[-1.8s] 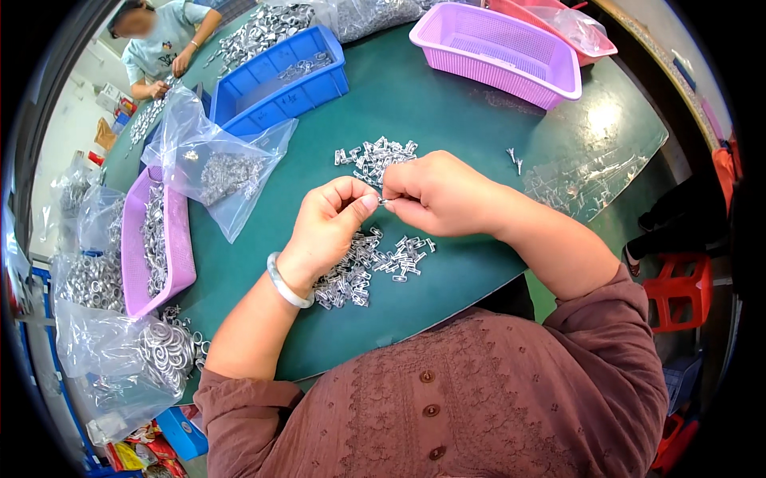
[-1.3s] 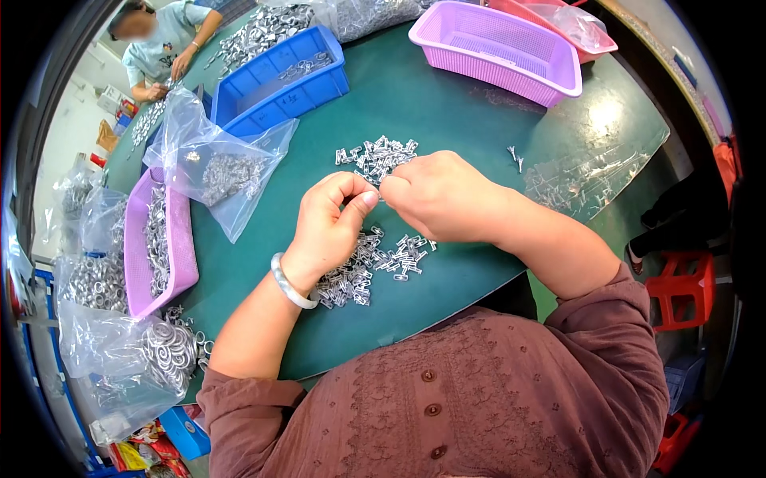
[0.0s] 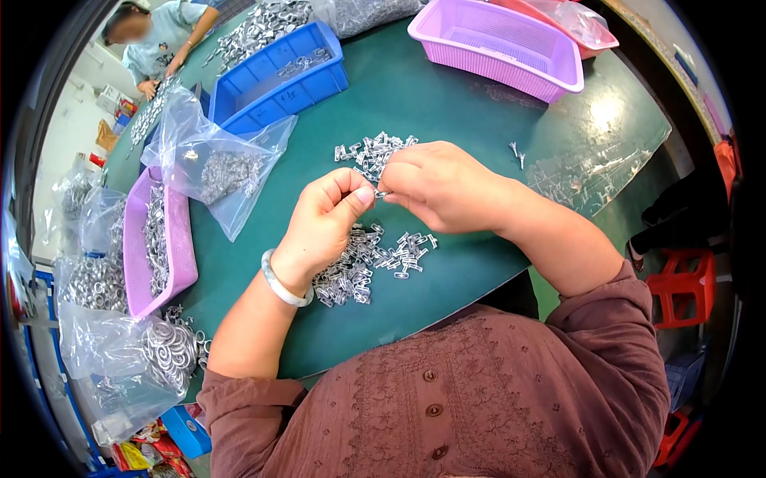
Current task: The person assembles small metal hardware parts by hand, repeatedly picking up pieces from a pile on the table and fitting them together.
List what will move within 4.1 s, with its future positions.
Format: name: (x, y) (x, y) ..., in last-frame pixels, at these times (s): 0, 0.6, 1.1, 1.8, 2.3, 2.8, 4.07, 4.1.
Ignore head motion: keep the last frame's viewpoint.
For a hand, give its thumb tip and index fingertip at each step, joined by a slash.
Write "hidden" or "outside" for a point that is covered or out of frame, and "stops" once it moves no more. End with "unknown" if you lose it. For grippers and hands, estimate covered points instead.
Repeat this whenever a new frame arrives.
small silver metal clip: (379, 194) (375, 184) stops
left hand: (372, 189)/(372, 197) (368, 183)/(370, 192) (352, 173)/(369, 178) (349, 177)/(364, 183) (346, 172)/(360, 188) (348, 173)/(362, 191) (347, 174)/(363, 183) (346, 174)/(363, 183)
right hand: (390, 198)/(396, 191) (383, 192)/(392, 186) (380, 180)/(378, 178) (387, 170)/(374, 177) (384, 170)/(385, 189) (385, 174)/(385, 193) stops

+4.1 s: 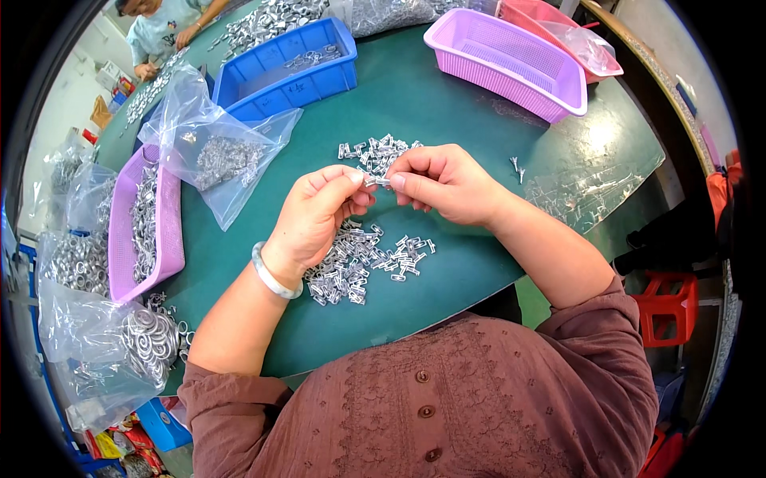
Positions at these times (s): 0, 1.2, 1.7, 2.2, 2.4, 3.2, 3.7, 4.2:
small silver metal clip: (376, 180) (381, 183) (382, 183) (383, 186) (397, 221) hidden hidden hidden
left hand: (351, 171)/(367, 183) (365, 184)/(374, 187) (363, 184)/(372, 182) (371, 193)/(373, 183) (383, 225)/(384, 217) (376, 200)/(376, 189) stops
right hand: (390, 178)/(388, 193) (395, 182)/(390, 180) (397, 187)/(386, 177) (398, 183)/(391, 176) (409, 164)/(402, 157) (399, 182)/(403, 174) (395, 186)/(396, 184) (396, 190)/(396, 184)

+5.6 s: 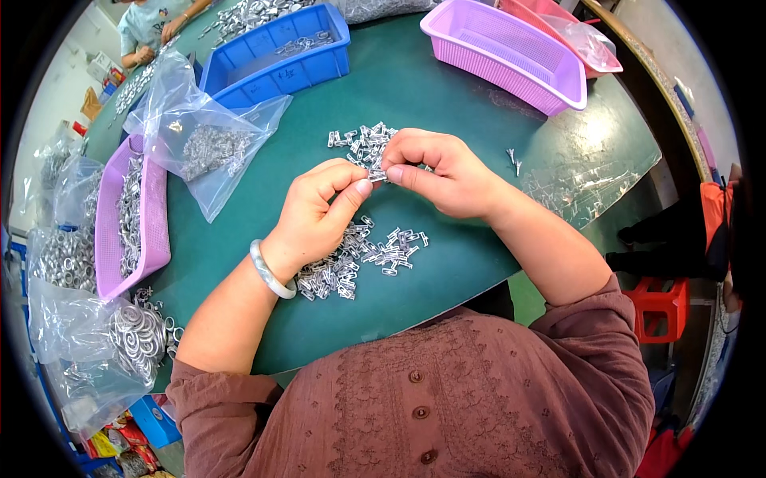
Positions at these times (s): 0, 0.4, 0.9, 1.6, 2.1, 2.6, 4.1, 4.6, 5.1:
small silver metal clip: (377, 177) (376, 177) (373, 178) (374, 178) (373, 178) (375, 177) (376, 189) (393, 242) hidden
left hand: (366, 184)/(367, 189) (364, 185)/(370, 192) (360, 181)/(374, 194) (358, 179)/(373, 200) (358, 175)/(374, 194) (366, 184)/(371, 190) (371, 199)/(365, 207) (382, 249)/(361, 242) (372, 197)/(369, 201)
right hand: (390, 174)/(391, 175) (391, 174)/(391, 178) (386, 186)/(385, 176) (387, 183)/(388, 177) (389, 183)/(387, 177) (387, 181)/(392, 180) (390, 183)/(395, 182) (416, 185)/(418, 176) (393, 200)/(394, 190)

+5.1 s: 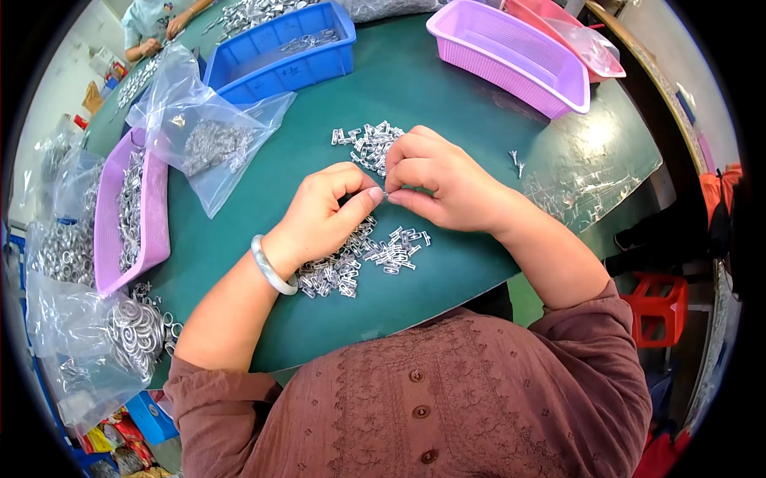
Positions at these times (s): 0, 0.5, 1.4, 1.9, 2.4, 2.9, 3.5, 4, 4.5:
small silver metal clip: hidden hidden hidden (419, 181) (389, 195) (391, 194) (391, 197) (398, 231) hidden
small silver metal clip: hidden hidden hidden hidden hidden hidden hidden (431, 166) (390, 193)
left hand: (375, 195)/(372, 199) (371, 191)/(371, 190) (376, 212)/(376, 203) (382, 229)/(386, 217) (380, 207)/(376, 203) (374, 204)/(376, 196) (378, 206)/(375, 199) (386, 232)/(383, 226) (382, 209)/(377, 204)
right hand: (396, 199)/(397, 189) (399, 198)/(400, 184) (409, 186)/(405, 177) (430, 178)/(424, 173) (401, 197)/(399, 188) (403, 202)/(398, 188) (406, 202)/(399, 185) (440, 163)/(435, 153) (407, 194)/(406, 184)

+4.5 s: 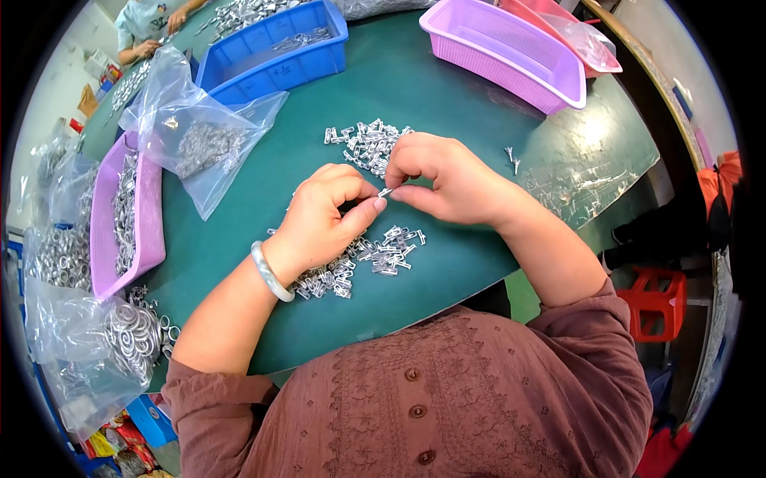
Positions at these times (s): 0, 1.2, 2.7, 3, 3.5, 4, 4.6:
small silver metal clip: (384, 192) (394, 232) hidden hidden hidden hidden hidden
small silver metal clip: hidden hidden (387, 190) (380, 188) (381, 191) (390, 220) hidden
small silver metal clip: hidden hidden hidden hidden hidden (391, 175) (375, 184)
left hand: (376, 208)/(371, 203) (383, 233)/(386, 223) (373, 204)/(371, 201) (373, 202)/(368, 198) (373, 205)/(368, 196) (373, 217)/(373, 211) (367, 191)/(361, 191)
right hand: (401, 193)/(400, 183) (414, 164)/(411, 157) (399, 190)/(395, 184) (394, 189)/(392, 179) (396, 192)/(392, 181) (399, 176)/(396, 169) (388, 189)/(389, 181)

